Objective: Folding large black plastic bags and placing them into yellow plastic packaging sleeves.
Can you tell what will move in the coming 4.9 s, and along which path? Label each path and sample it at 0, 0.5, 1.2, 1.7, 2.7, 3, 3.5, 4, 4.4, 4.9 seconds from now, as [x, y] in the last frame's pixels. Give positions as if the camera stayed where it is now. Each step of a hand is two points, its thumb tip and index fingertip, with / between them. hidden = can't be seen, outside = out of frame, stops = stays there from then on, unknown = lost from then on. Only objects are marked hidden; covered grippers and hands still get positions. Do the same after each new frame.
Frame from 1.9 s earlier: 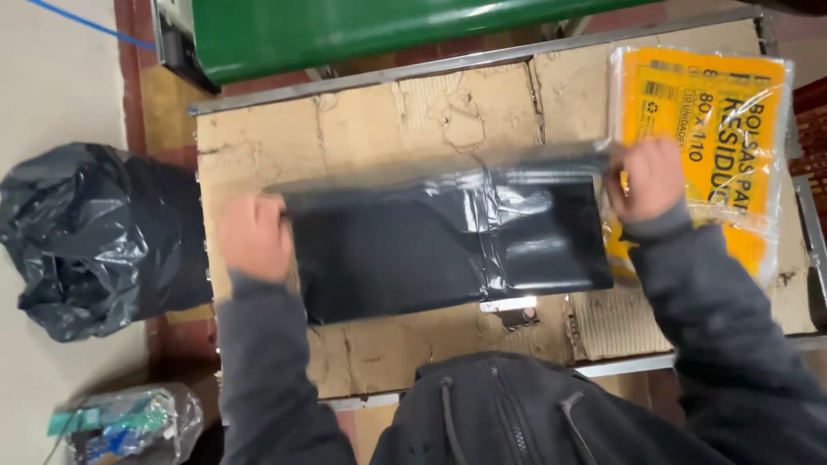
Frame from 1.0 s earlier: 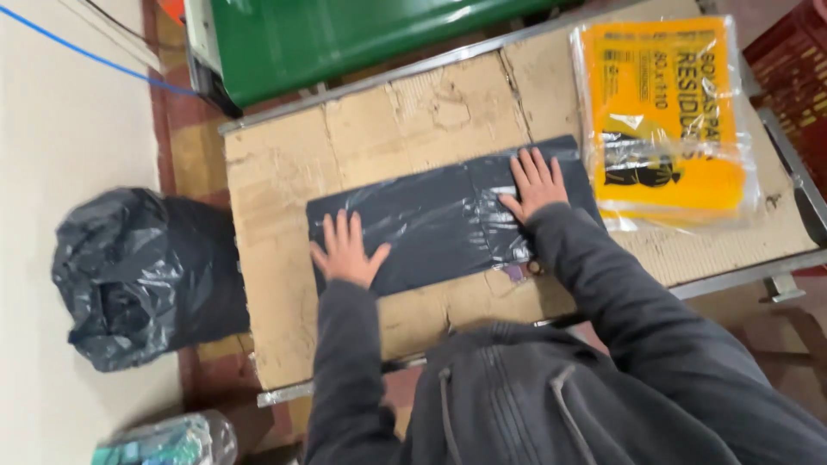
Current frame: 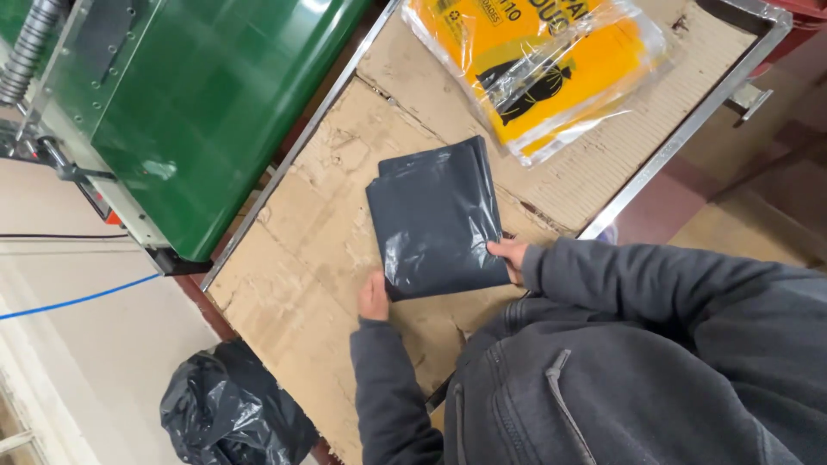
black plastic bag: [437, 220] [439, 206] [508, 220] [498, 216] [329, 219] outside [545, 193] [524, 206] [477, 214] [422, 259]
yellow printed packaging sleeve: [523, 45] [523, 45] [517, 2] outside [397, 214] [405, 215] [357, 196] [352, 203] [340, 203] [331, 223]
left hand: [383, 271]/[390, 279] [391, 195]/[369, 192] [537, 102]/[537, 82] [500, 84]/[498, 82] [396, 328]/[392, 320] [408, 323]/[401, 314] [415, 242]/[411, 242] [414, 241]/[401, 234] [387, 274]/[379, 271] [377, 298]/[370, 298]
right hand: [488, 244]/[478, 246] [496, 210]/[495, 207] [508, 199]/[499, 174] [512, 205]/[506, 179] [404, 142]/[396, 135] [479, 4]/outside [596, 152]/[587, 140] [568, 171]/[555, 162] [523, 210]/[514, 194] [483, 287]/[487, 298]

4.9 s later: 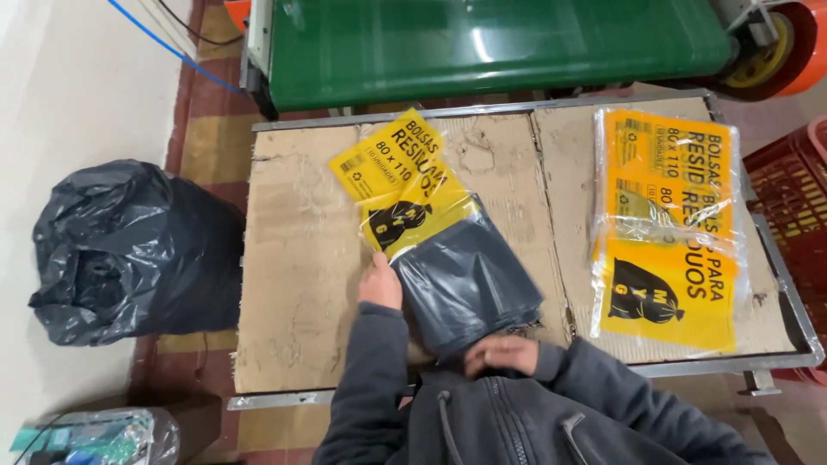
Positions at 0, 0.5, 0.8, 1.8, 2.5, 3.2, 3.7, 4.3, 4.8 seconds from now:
black plastic bag: [463, 278] [446, 290] [467, 294] outside hidden hidden hidden hidden hidden
yellow printed packaging sleeve: [403, 183] [407, 193] [461, 278] outside outside outside hidden hidden hidden
black plastic bag: hidden hidden hidden outside outside [503, 35] [520, 245] [485, 175] [482, 164]
left hand: [386, 269]/[380, 263] [379, 286]/[377, 265] [425, 387]/[433, 362] [513, 236]/[517, 228] [459, 119]/[464, 122] [419, 206]/[408, 194] [243, 394]/[272, 361] [343, 229]/[313, 224] [337, 291]/[319, 297]
right hand: [492, 341]/[481, 352] [486, 223]/[489, 226] [543, 346]/[545, 347] outside [655, 240]/[670, 227] [601, 227]/[618, 192] [580, 321]/[579, 317] [581, 221]/[599, 207] [589, 257]/[604, 236]

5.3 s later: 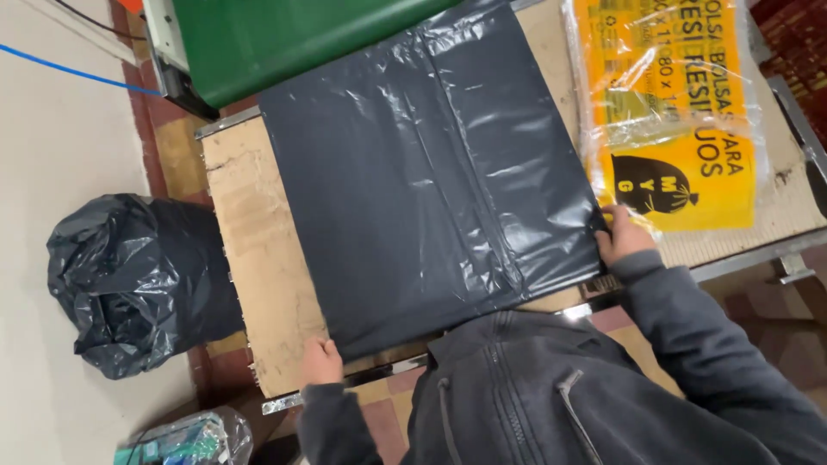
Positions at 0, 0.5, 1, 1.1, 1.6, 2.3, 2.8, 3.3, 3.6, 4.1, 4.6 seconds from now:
black plastic bag: [433, 181] [402, 182] [398, 150] [399, 142] [401, 182] [398, 190] [438, 221] [525, 278] [528, 276] [621, 255] [729, 237]
left hand: [329, 336]/[320, 341] [444, 201]/[424, 165] [320, 125]/[340, 117] [272, 133]/[315, 127] [276, 171]/[252, 155] [300, 286]/[302, 275] [412, 244]/[391, 205] [389, 337]/[382, 331] [388, 246]/[399, 262] [448, 198]/[430, 191] [597, 180]/[594, 164]
right hand: [598, 228]/[608, 202] [457, 128]/[463, 95] [480, 33]/[486, 20] [489, 35]/[490, 14] [526, 82]/[515, 70] [560, 189]/[548, 174] [450, 214]/[453, 170] [427, 302]/[410, 272] [467, 272]/[453, 271] [524, 285]/[518, 290] [542, 227]/[546, 203]

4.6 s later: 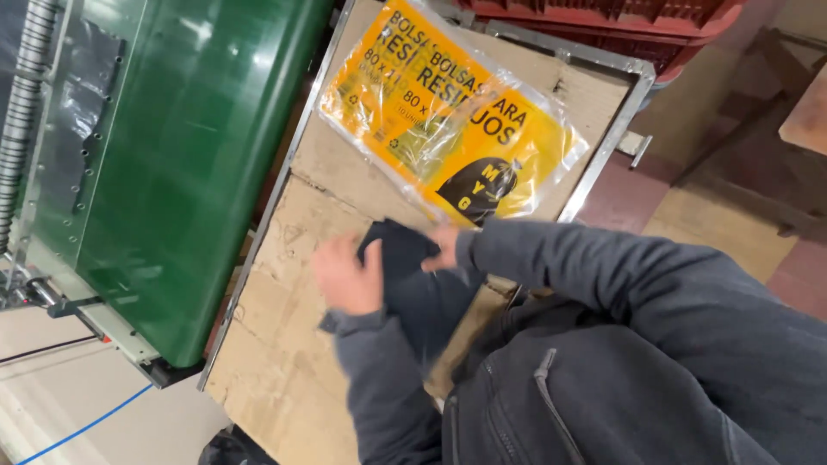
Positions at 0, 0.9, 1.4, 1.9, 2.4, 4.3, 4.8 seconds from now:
black plastic bag: [416, 287] [369, 266] [426, 193] [436, 289] [402, 350] [471, 197] outside
yellow printed packaging sleeve: [472, 142] [431, 278] [313, 307] [310, 305] [319, 308] [482, 137] outside
left hand: [387, 247]/[373, 242] [339, 371]/[339, 360] [360, 368]/[348, 368] [362, 377]/[345, 374] [356, 401]/[338, 398] unknown
right hand: [427, 274]/[420, 248] [457, 247]/[443, 234] [476, 205]/[467, 186] [470, 278]/[465, 272] [369, 286]/[372, 276] [466, 180]/[457, 190] outside

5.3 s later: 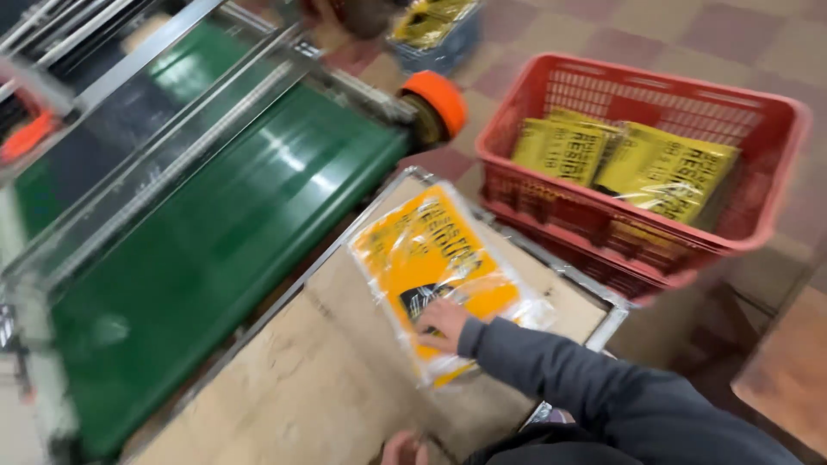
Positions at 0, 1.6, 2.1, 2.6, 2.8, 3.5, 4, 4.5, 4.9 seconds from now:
black plastic bag: [110, 142] [79, 416] outside outside outside outside outside [235, 463] [253, 416]
right hand: [422, 339]/[419, 326] [365, 399]/[355, 387] outside [401, 341]/[401, 330] [445, 383]/[444, 367] [425, 396]/[421, 372] [453, 419]/[450, 397] [351, 417]/[344, 395] [310, 299]/[322, 272]

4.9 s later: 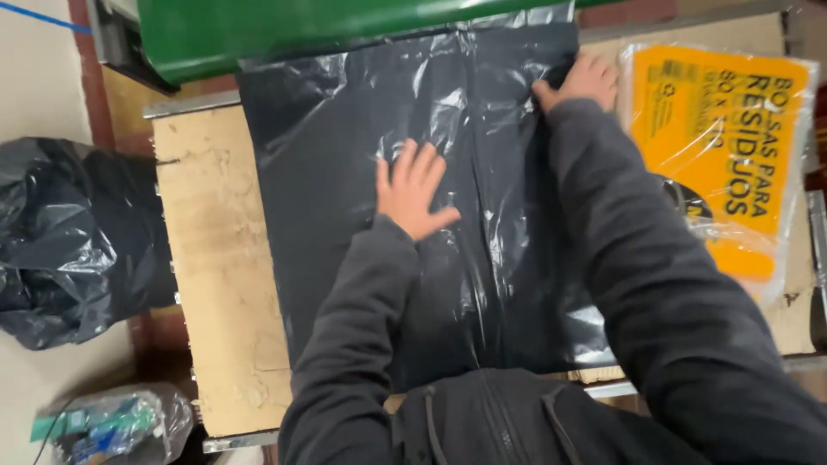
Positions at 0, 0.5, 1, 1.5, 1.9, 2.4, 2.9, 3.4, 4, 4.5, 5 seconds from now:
black plastic bag: [433, 207] [439, 193] [433, 244] [413, 268] [416, 301] [409, 282] [429, 286] [442, 284] [504, 372] [531, 339] [529, 342]
left hand: [455, 218]/[438, 162] [328, 107]/[349, 102] [268, 167]/[263, 152] [256, 246]/[254, 242] [358, 363]/[352, 348] [353, 310]/[316, 274] [367, 392]/[361, 382] [370, 307]/[369, 309] [475, 338]/[467, 323] [638, 272]/[647, 263] [638, 244]/[634, 239]
right hand: [534, 88]/[577, 60] [576, 67]/[580, 46] [597, 140]/[580, 134] [611, 171]/[619, 174] [550, 349]/[550, 325] [504, 264]/[520, 227] [407, 379]/[392, 355] [464, 346]/[457, 333] [530, 382]/[586, 339] [553, 342]/[548, 328] [550, 348]/[547, 332]

